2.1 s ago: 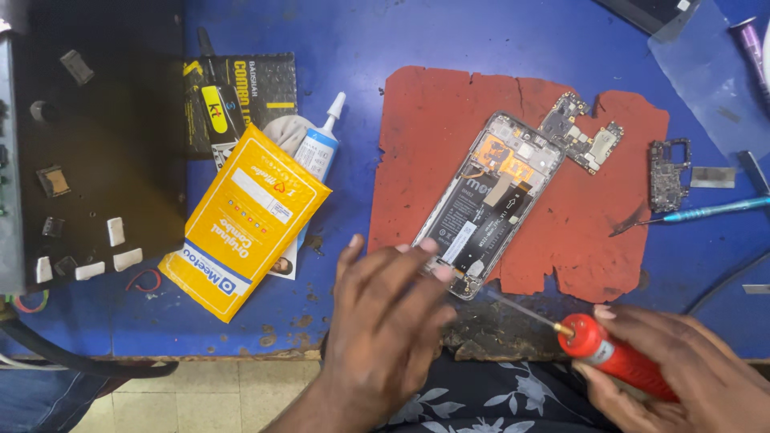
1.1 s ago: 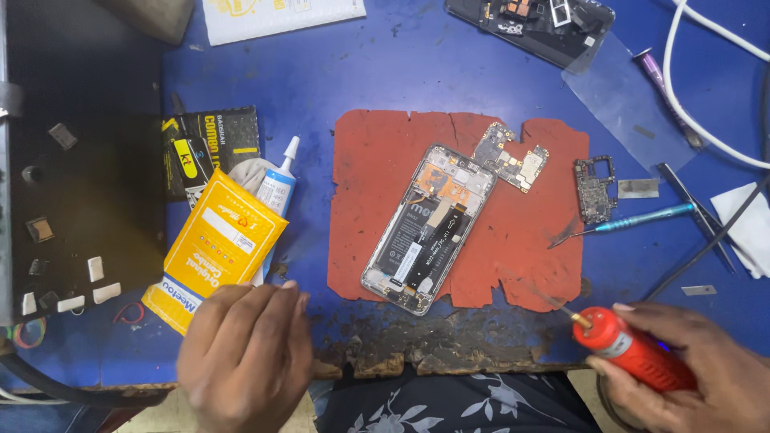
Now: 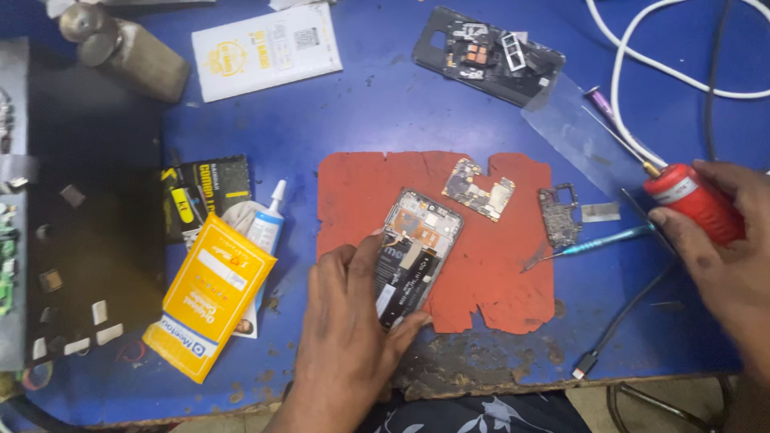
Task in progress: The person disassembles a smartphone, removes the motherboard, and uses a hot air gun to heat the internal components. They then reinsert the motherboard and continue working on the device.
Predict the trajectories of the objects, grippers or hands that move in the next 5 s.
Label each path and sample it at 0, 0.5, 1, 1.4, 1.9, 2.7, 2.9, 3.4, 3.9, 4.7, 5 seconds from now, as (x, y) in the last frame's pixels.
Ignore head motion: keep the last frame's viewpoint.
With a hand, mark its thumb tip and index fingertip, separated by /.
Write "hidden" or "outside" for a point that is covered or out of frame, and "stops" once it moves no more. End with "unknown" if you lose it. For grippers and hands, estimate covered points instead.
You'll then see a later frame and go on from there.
red rotary tool with metal rod: (688, 201) (653, 180) (672, 190) (688, 198) stops
opened smartphone body with battery: (410, 259) (410, 287) (407, 291) (403, 290) (397, 284) (409, 286) (409, 284) (406, 287) stops
phone motherboard: (479, 190) (479, 190) (479, 190) (479, 190) (470, 199) (424, 236) (424, 236) (423, 246) (425, 248) (416, 239) (416, 240)
left hand: (422, 320)/(373, 237) (412, 303)/(374, 223) (403, 313)/(376, 244) (368, 288)/(368, 247) (399, 271)/(411, 235) (392, 325)/(434, 268) (394, 325)/(421, 283) (409, 335)/(403, 295) (403, 337)/(390, 281) (404, 337)/(395, 247) (402, 339)/(392, 250)
right hand: (659, 211)/(707, 169) (612, 200)/(637, 169) (600, 153)/(591, 129) (539, 207)/(547, 186) (512, 207)/(509, 186) (475, 238)/(463, 230) (472, 239)/(460, 228) (464, 253)/(459, 246) (466, 251)/(461, 247) (460, 260)/(453, 245) (455, 261)/(458, 247)

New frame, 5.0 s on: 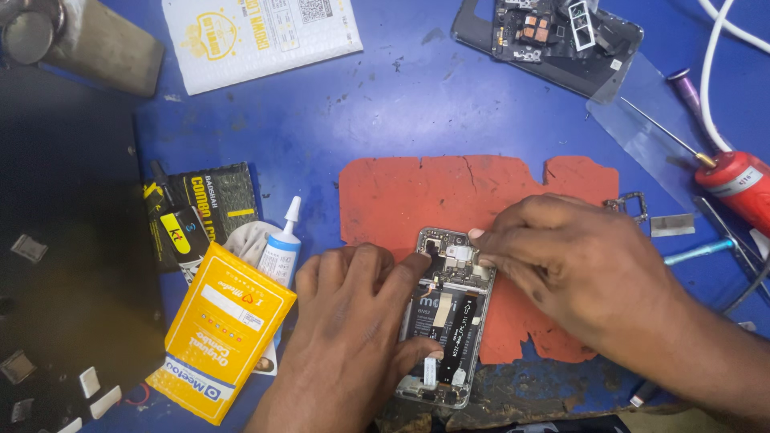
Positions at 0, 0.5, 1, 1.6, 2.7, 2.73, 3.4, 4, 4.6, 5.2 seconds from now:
left hand: (432, 353)/(419, 258) (431, 352)/(414, 262) (432, 354)/(413, 257) (429, 353)/(422, 236) (432, 345)/(424, 232) (432, 345)/(423, 231) (436, 344)/(424, 226) (437, 349)/(426, 229) (438, 348)/(425, 232) (440, 349)/(437, 256)
right hand: (488, 266)/(491, 250) (493, 266)/(484, 255) (487, 261)/(478, 241) (490, 254)/(478, 235) (540, 295)/(497, 279) (539, 296)/(497, 279) (516, 245)/(497, 222) (490, 254)/(478, 239) (481, 267)/(485, 235) (488, 272)/(494, 229)

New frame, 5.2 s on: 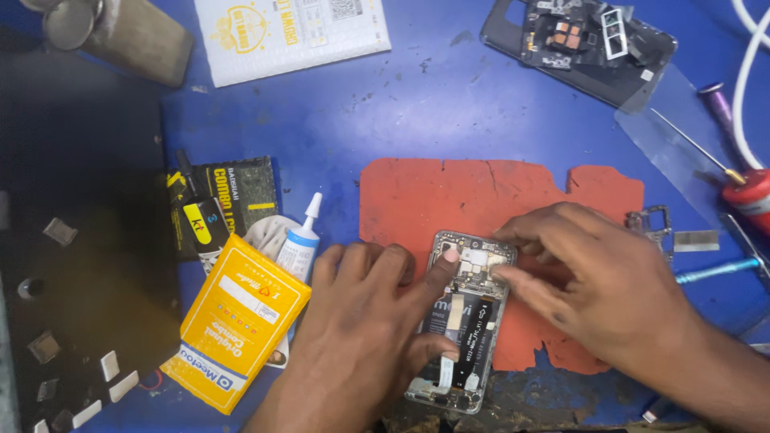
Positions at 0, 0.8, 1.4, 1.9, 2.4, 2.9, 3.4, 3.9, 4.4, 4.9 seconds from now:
opened smartphone body with battery: (461, 322) (459, 322) (482, 314) (503, 360) (503, 379) (499, 337) (486, 286) (493, 295) stops
phone motherboard: (474, 263) (471, 263) (458, 268) (466, 308) (456, 323) (445, 298) (435, 279) (437, 287) stops
black camera module with copper backing: (565, 37) (565, 37) (565, 37) (565, 37) (565, 37) (565, 37) (565, 37) (573, 12) (569, 3) (575, 146)
left hand: (450, 352)/(452, 259) (417, 297)/(423, 261) (455, 358)/(453, 321) (463, 333)/(438, 253) (463, 326)/(443, 240) (453, 306)/(416, 222) (379, 294)/(356, 232) (389, 216)/(358, 138) (369, 222)/(338, 156) (388, 240)/(375, 180)
right hand: (501, 278)/(509, 234) (543, 259)/(541, 232) (472, 361)/(505, 260) (509, 350)/(568, 293) (505, 383)/(569, 295) (518, 354)/(557, 242) (513, 313)/(484, 221) (591, 12)/outside (603, 0)/outside (603, 115)/(585, 90)

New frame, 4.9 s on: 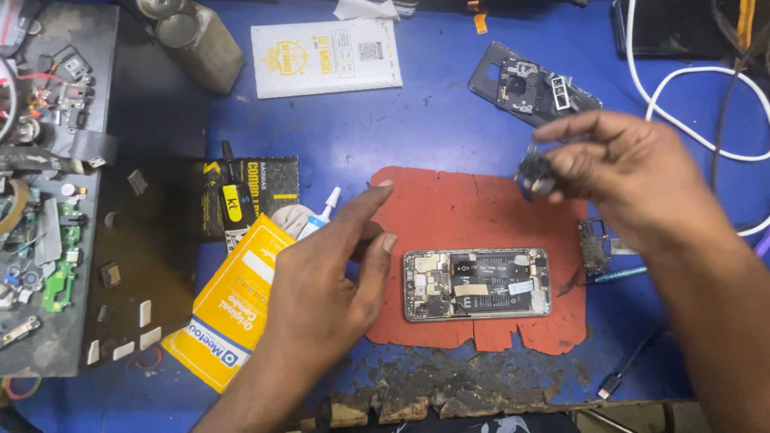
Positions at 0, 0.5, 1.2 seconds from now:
black camera module with copper backing: (535, 173) (483, 253) (436, 293)
left hand: (388, 239)/(384, 185) (381, 282)/(379, 233) (429, 358)/(433, 313)
right hand: (554, 157)/(540, 140) (496, 241)/(479, 228) (443, 277)/(427, 266)

